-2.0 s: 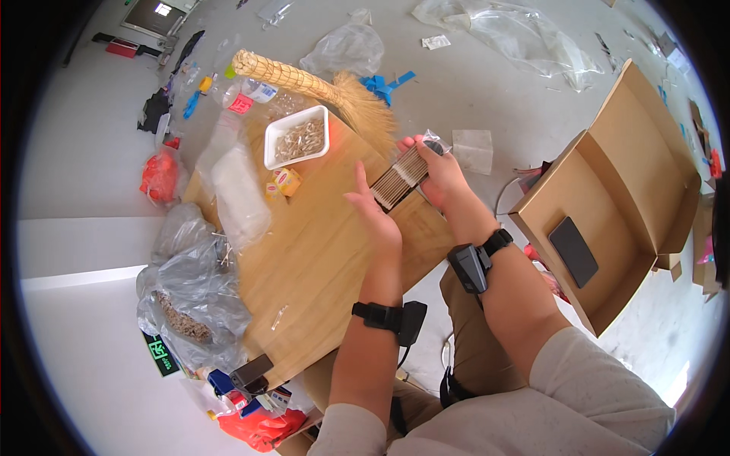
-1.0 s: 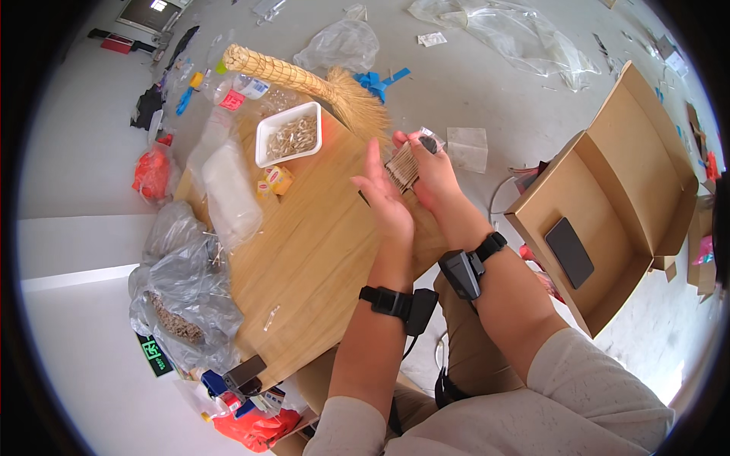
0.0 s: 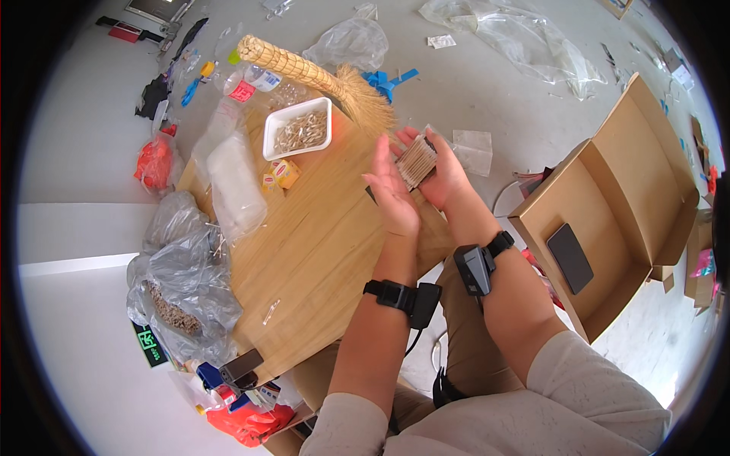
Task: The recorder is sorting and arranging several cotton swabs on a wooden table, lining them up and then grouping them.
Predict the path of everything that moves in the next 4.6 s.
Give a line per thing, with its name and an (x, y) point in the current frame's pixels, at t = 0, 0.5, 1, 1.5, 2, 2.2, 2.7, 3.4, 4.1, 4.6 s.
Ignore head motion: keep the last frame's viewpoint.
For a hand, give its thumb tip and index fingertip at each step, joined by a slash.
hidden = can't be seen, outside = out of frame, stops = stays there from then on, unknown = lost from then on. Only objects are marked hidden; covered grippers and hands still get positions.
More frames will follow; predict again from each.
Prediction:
left hand: (365, 177)/(391, 135) (366, 179)/(391, 136) (370, 195)/(389, 155) unknown
right hand: (431, 133)/(412, 130) (435, 134)/(422, 132) (444, 147)/(430, 138) (441, 145)/(425, 138) (435, 143)/(420, 138) (433, 138)/(419, 136) (434, 135)/(422, 134) (447, 146)/(428, 138) (433, 137)/(420, 137) (441, 141)/(428, 140)

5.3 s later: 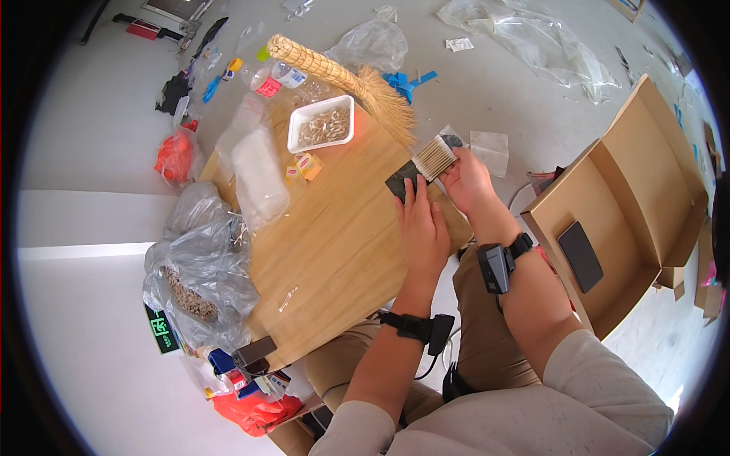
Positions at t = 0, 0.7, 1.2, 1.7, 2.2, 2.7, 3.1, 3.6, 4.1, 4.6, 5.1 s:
handful of loose cotton swabs: (238, 226) (238, 226) (238, 226) (238, 226) (254, 218) (249, 221) (255, 224) (247, 252) (294, 267) (293, 273) (300, 273)
left hand: (440, 206)/(427, 178) (372, 238)/(357, 217) (325, 284)/(295, 282) (267, 235)/(252, 225) (261, 222)/(258, 215) (255, 216)/(255, 214) (270, 217)/(266, 210) (264, 239)/(263, 237) (315, 260)/(293, 246) (323, 276)/(291, 253) (329, 268)/(315, 253)
right hand: (462, 147)/(450, 145) (479, 136)/(473, 121) (382, 230)/(380, 230) (392, 233)/(391, 234) stops

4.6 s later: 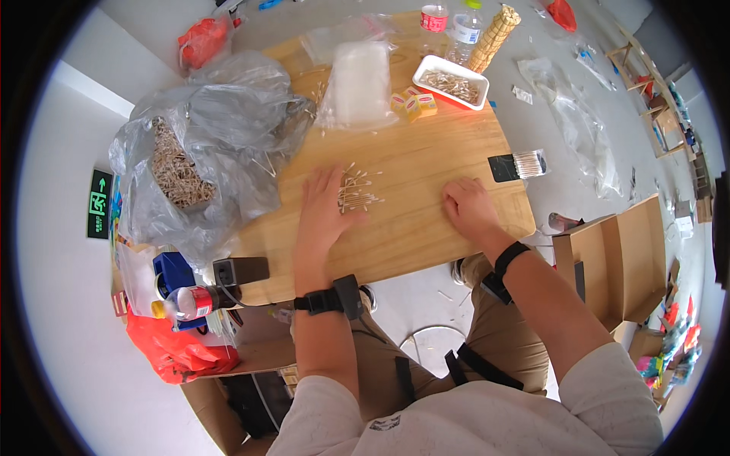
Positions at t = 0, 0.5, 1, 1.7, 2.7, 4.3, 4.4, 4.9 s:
handful of loose cotton swabs: (355, 189) (368, 193) (373, 192) (362, 196) stops
left hand: (365, 212)/(345, 170) (383, 205)/(379, 182) (393, 192)/(389, 188) (353, 208)/(352, 191) (351, 195)/(344, 191) (367, 193)/(363, 184) (370, 196)/(366, 187) (363, 190)/(360, 188)

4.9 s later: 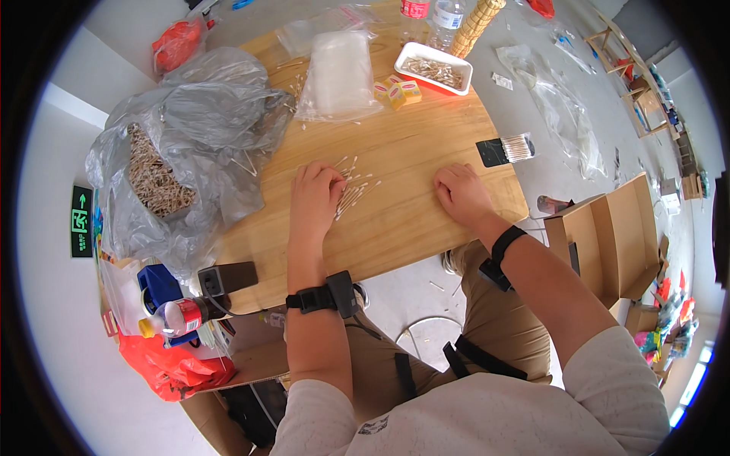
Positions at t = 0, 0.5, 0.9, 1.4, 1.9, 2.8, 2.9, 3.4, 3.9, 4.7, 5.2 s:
handful of loose cotton swabs: (349, 187) (346, 188) (351, 183) (350, 182) (362, 188) (367, 192) stops
left hand: (348, 184)/(344, 182) (340, 174)/(332, 168) (384, 203)/(361, 170) (391, 202)/(355, 170) (372, 210)/(350, 171) (355, 195)/(358, 188) (355, 193)/(359, 189) (353, 192)/(356, 187) stops
right hand: (448, 185)/(449, 186) (448, 185)/(448, 187) (446, 184)/(445, 185) (442, 185)/(443, 185) (440, 187)/(442, 186) (428, 176)/(421, 172) stops

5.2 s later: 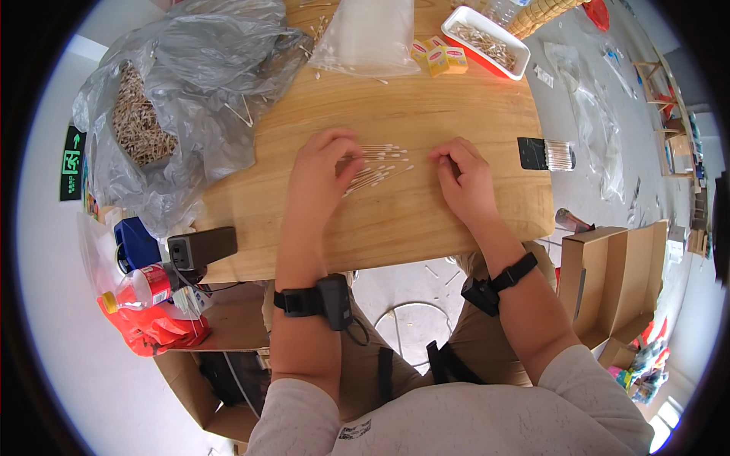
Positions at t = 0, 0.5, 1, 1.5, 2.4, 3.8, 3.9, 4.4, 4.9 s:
handful of loose cotton swabs: (374, 165) (374, 163) (375, 164) (375, 162) (375, 155) (368, 154) (371, 154) (394, 157) (408, 163)
left hand: (365, 164)/(362, 156) (360, 177)/(359, 168) (362, 175)/(360, 164) (362, 182)/(358, 171) (388, 188)/(384, 179) (339, 165)/(339, 146) (364, 170)/(368, 137) (430, 184)/(411, 136) (407, 189)/(409, 138)
right hand: (451, 160)/(444, 158) (451, 159)/(444, 157) (451, 160)/(444, 158) (452, 161)/(444, 157) (451, 158)/(443, 156) (449, 163)/(443, 159) (448, 162)/(442, 159) (456, 155)/(448, 150) (458, 145)/(437, 129)

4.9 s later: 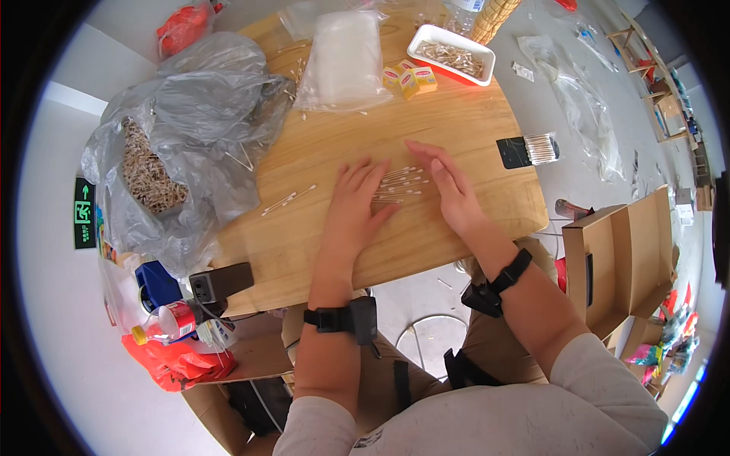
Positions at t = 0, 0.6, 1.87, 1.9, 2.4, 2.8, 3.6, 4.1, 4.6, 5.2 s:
left hand: (402, 209)/(395, 162) (405, 204)/(400, 167) (405, 220)/(401, 181) (406, 222)/(401, 181) (407, 207)/(383, 154) (387, 184)/(371, 154) (381, 185)/(370, 151) (411, 200)/(396, 158) (351, 187)/(369, 153) (346, 185)/(357, 153)
right hand: (440, 161)/(419, 149) (457, 147)/(426, 141) (462, 150)/(426, 133) (460, 151)/(425, 134) (455, 152)/(420, 136) (445, 155)/(418, 139) (449, 154)/(415, 139) (463, 150)/(423, 135) (440, 154)/(405, 137) (463, 143)/(423, 132)

